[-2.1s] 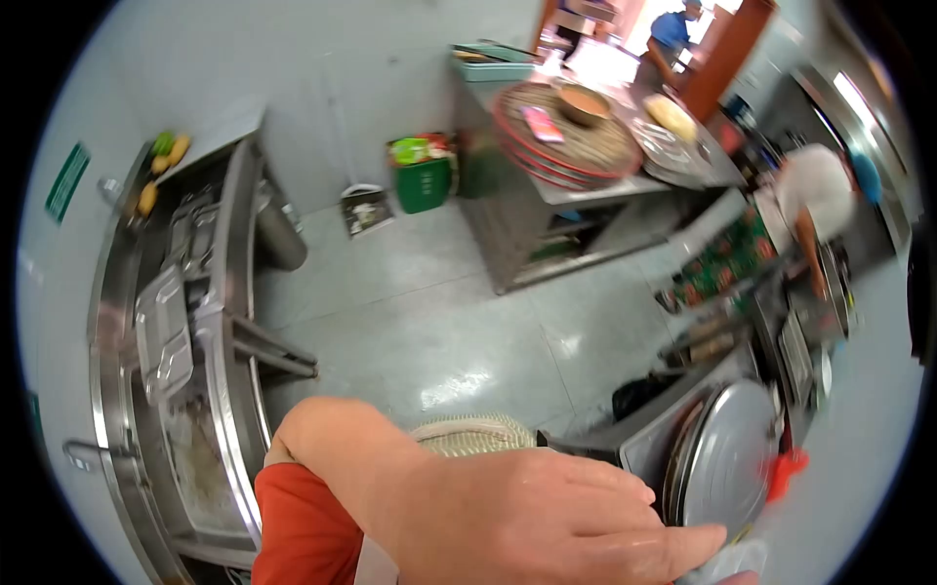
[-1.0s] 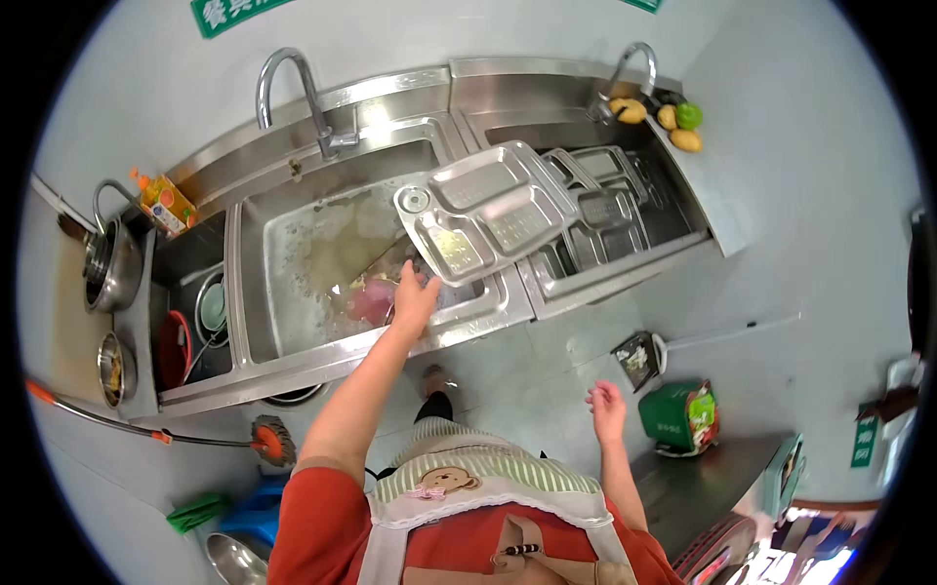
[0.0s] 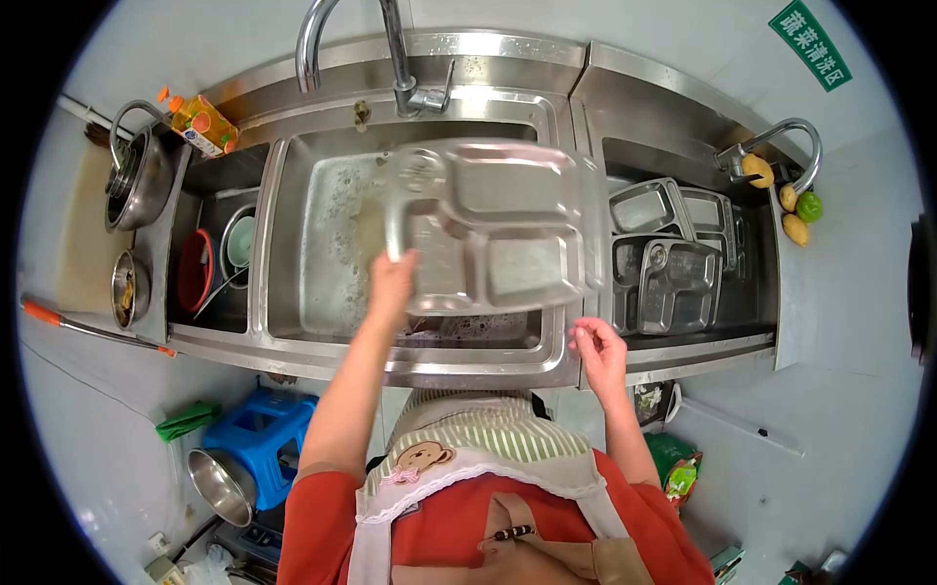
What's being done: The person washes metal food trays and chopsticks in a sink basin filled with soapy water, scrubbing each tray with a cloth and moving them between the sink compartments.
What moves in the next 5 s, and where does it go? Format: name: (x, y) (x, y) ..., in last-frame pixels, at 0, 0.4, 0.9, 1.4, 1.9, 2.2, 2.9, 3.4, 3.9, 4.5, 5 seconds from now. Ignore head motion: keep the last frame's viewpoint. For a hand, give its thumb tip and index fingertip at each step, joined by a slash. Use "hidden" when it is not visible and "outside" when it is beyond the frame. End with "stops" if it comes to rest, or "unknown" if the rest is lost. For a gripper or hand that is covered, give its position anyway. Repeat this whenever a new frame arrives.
steel compartment food tray: (495, 227) (284, 233) (270, 244) (293, 240) (321, 245) (316, 256) (259, 204) (337, 179) (524, 185) (422, 250) (363, 238)
pink dishcloth: (413, 288) (413, 288) (435, 280) (438, 276) (359, 211) (332, 218) (375, 253) hidden hidden (461, 277) hidden
left hand: (416, 252)/(412, 255) (240, 288)/(240, 277) (230, 287)/(234, 278) (251, 272)/(253, 261) (277, 267)/(273, 244) (275, 277)/(272, 252) (212, 262)/(203, 239) (247, 260)/(237, 237) (416, 257)/(395, 231) (331, 302)/(332, 286) (260, 307)/(257, 283)
right hand: (578, 333)/(574, 325) (440, 284)/(447, 269) (436, 273)/(470, 257) (432, 288)/(442, 271) (345, 225)/(351, 212) (333, 223)/(337, 205) (377, 266)/(381, 242) (417, 240)/(443, 228) (594, 257)/(608, 243) (539, 210)/(515, 203) (457, 232)/(450, 225)

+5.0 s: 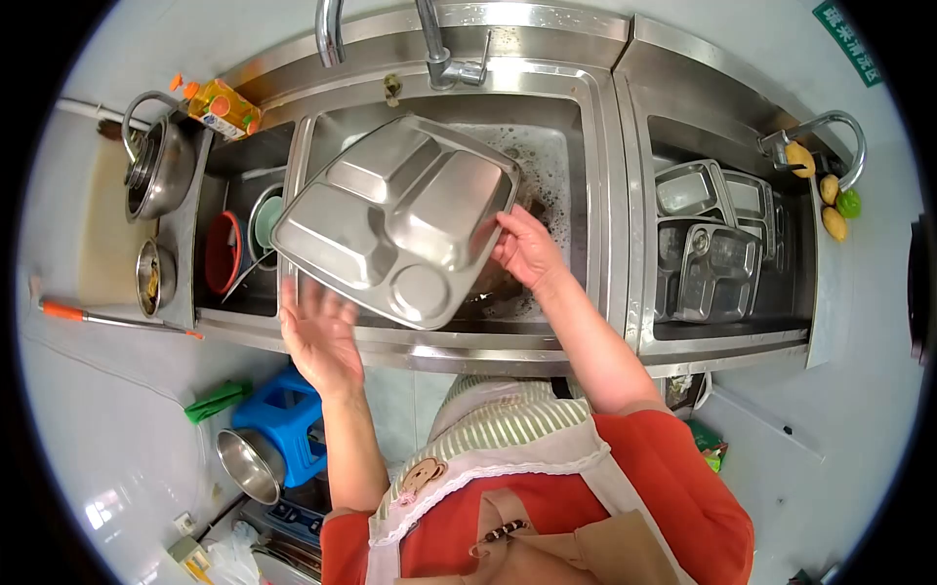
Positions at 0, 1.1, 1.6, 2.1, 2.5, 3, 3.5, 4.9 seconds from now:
steel compartment food tray: (398, 219) (332, 214) (349, 236) (329, 206) (521, 266) (802, 461) (794, 312) (751, 271)
pink dishcloth: hidden (363, 243) (340, 198) hidden hidden hidden hidden hidden
beige dishcloth: hidden (343, 223) (325, 184) (453, 199) hidden hidden hidden hidden
left hand: (288, 303)/(284, 274) (284, 222)/(296, 208) (309, 219)/(323, 218) (227, 232)/(239, 220) (436, 392)/(423, 353) (772, 510)/(787, 502) (776, 309)/(771, 266) (730, 274)/(722, 259)
right hand: (502, 214)/(494, 206) (365, 242)/(365, 210) (339, 208)/(333, 182) (451, 233)/(462, 215) (610, 279)/(554, 252) (790, 448)/(791, 433) (791, 360)/(776, 345) (763, 277)/(780, 274)

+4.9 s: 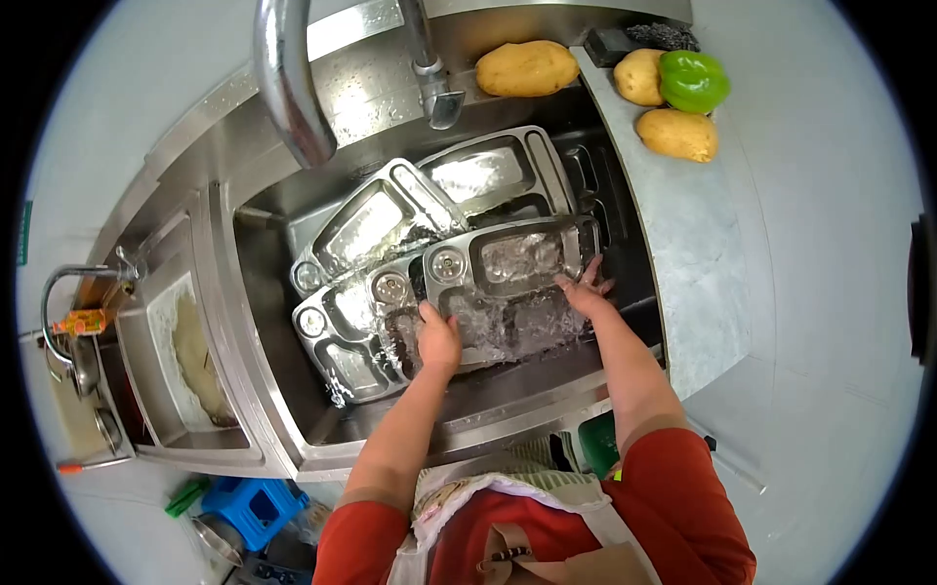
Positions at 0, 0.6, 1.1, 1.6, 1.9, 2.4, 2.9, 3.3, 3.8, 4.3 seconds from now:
steel compartment food tray: (512, 290) (453, 307) (453, 305) (444, 287) (425, 312) (367, 380) (376, 357) (462, 337) (525, 301) (479, 267)
steel compartment food tray: (475, 317) (475, 317) (475, 317) (475, 317) (475, 317) (475, 317) (456, 306) (468, 315) (447, 318) (391, 330)
left hand: (451, 318)/(426, 305) (384, 338)/(365, 330) (382, 343)/(370, 333) (360, 316)/(354, 311) (328, 319)/(323, 304) (325, 336)/(316, 322) (379, 350)/(375, 340) (379, 346)/(374, 342) (379, 338)/(373, 339) (322, 335)/(313, 337)
right hand: (557, 281)/(603, 260) (522, 298)/(551, 279) (546, 278)/(560, 260) (547, 256)/(555, 239) (547, 315)/(555, 288) (491, 424)/(495, 408) (512, 466)/(516, 449) (568, 432)/(574, 409) (629, 389)/(632, 364) (634, 397)/(637, 365)

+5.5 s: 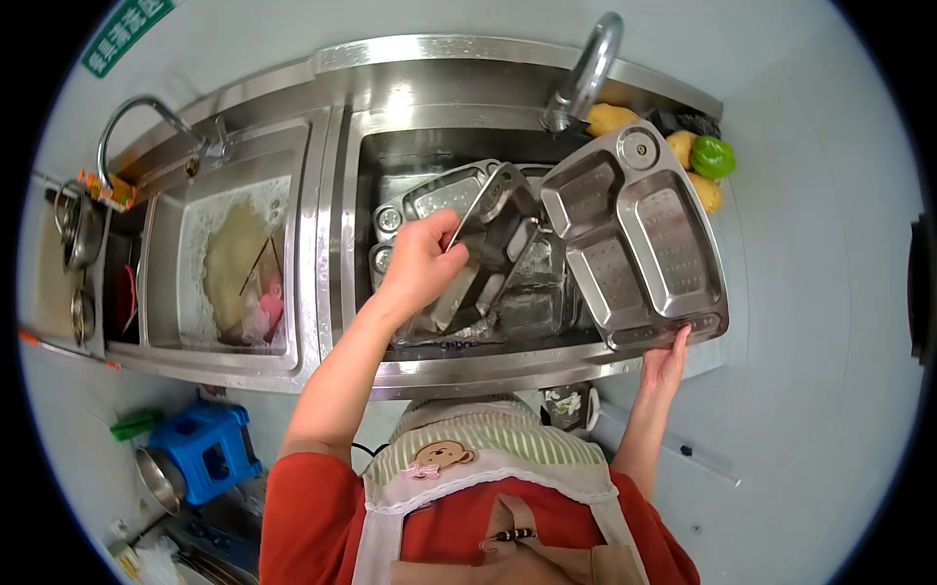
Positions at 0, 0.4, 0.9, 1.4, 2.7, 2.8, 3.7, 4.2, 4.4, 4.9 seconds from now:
steel compartment food tray: (634, 241) (646, 249) (655, 250) (640, 237) (427, 269) (424, 281) hidden hidden hidden hidden
steel compartment food tray: (488, 252) (463, 225) (502, 276) (509, 241) (436, 252) (440, 264) (445, 266) (533, 251) (559, 248) (332, 250)
left hand: (451, 248)/(437, 247) (408, 228)/(396, 237) (448, 277)/(438, 274) (463, 220)/(454, 223) (326, 266)/(334, 264) (332, 271)/(343, 265) (328, 284)/(325, 264) (373, 197)/(366, 175) (435, 250)/(442, 219) (275, 269)/(268, 252)
right hand: (690, 324)/(687, 309) (687, 332)/(682, 322) (696, 341)/(692, 326) (700, 332)/(701, 317) (563, 245)/(558, 242) (557, 256)/(553, 255) (552, 270)/(540, 269) (601, 304)/(584, 293) (607, 301)/(588, 291) (394, 294)/(383, 293)

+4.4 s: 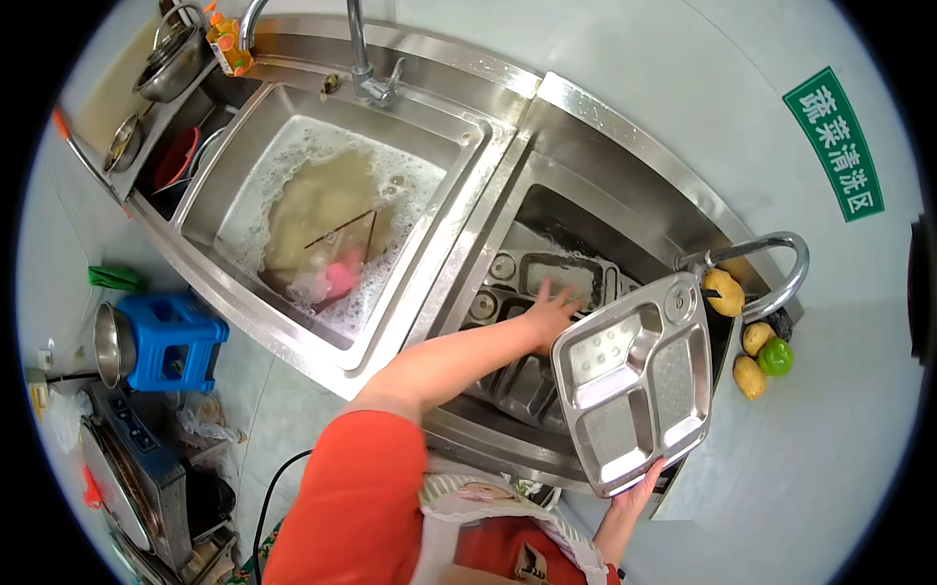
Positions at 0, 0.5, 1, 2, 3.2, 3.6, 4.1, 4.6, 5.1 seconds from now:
steel compartment food tray: (635, 380) (470, 284) (425, 267) (415, 259) stops
steel compartment food tray: (530, 369) (530, 369) (530, 369) (570, 376) (610, 388) (628, 399) (641, 406) (640, 407) (634, 403)
left hand: (561, 341)/(579, 316) (397, 264)/(398, 240) (371, 214)/(367, 197) (522, 351)/(522, 343) (574, 373)/(570, 364) (589, 385)/(584, 376) (609, 403)/(605, 389) (616, 390)/(616, 379) (614, 382)/(612, 368)
right hand: (663, 452)/(652, 436) (522, 372)/(505, 361) (474, 396)/(464, 387) (606, 398)/(617, 395) (588, 355)/(613, 333) (603, 371)/(618, 357) (660, 424)/(676, 429) (660, 422)/(676, 425) (667, 413)/(670, 426)

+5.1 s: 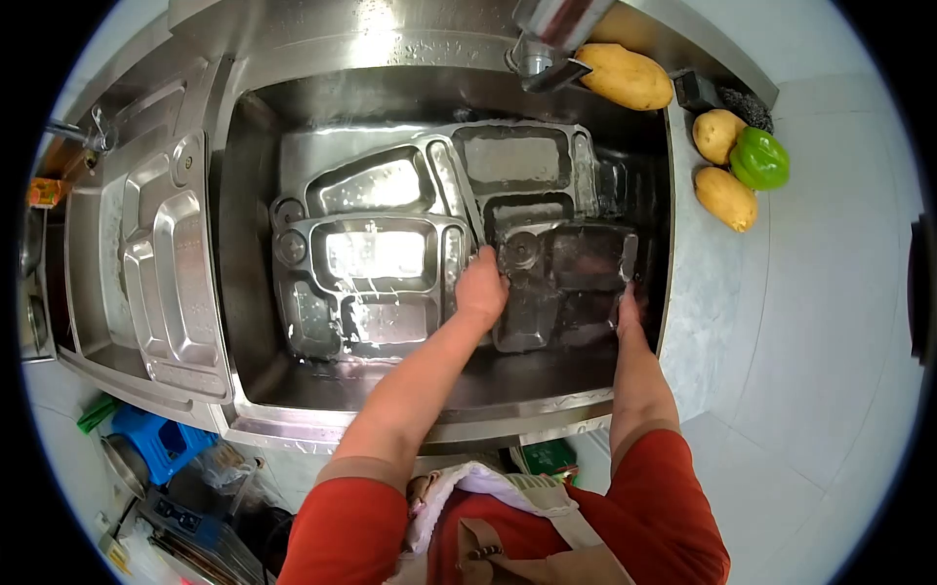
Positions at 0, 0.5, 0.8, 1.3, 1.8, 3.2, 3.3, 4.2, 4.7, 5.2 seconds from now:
steel compartment food tray: (564, 285) (558, 274) (557, 274) (561, 271) (567, 263) (120, 226) (109, 281) (165, 278) (134, 305) (134, 305)
steel compartment food tray: hidden hidden hidden hidden hidden hidden (325, 539) (555, 302) (555, 290) (555, 293)
left hand: (500, 275)/(488, 257) (482, 274)/(474, 259) (482, 255)/(475, 240) (498, 252)/(484, 246) (544, 248)/(539, 235) (102, 351)/(111, 332) (101, 350)/(121, 325) (129, 353)/(116, 338) (170, 366)/(162, 341) (242, 357)/(244, 335)
right hand: (625, 280)/(640, 293) (617, 281)/(631, 296) (619, 286)/(631, 302) (626, 280)/(629, 299) (609, 272)/(592, 281) (203, 412)/(221, 376) (162, 380)/(181, 359) (493, 309)/(516, 299) (545, 240)/(541, 216) (527, 251)/(525, 237)

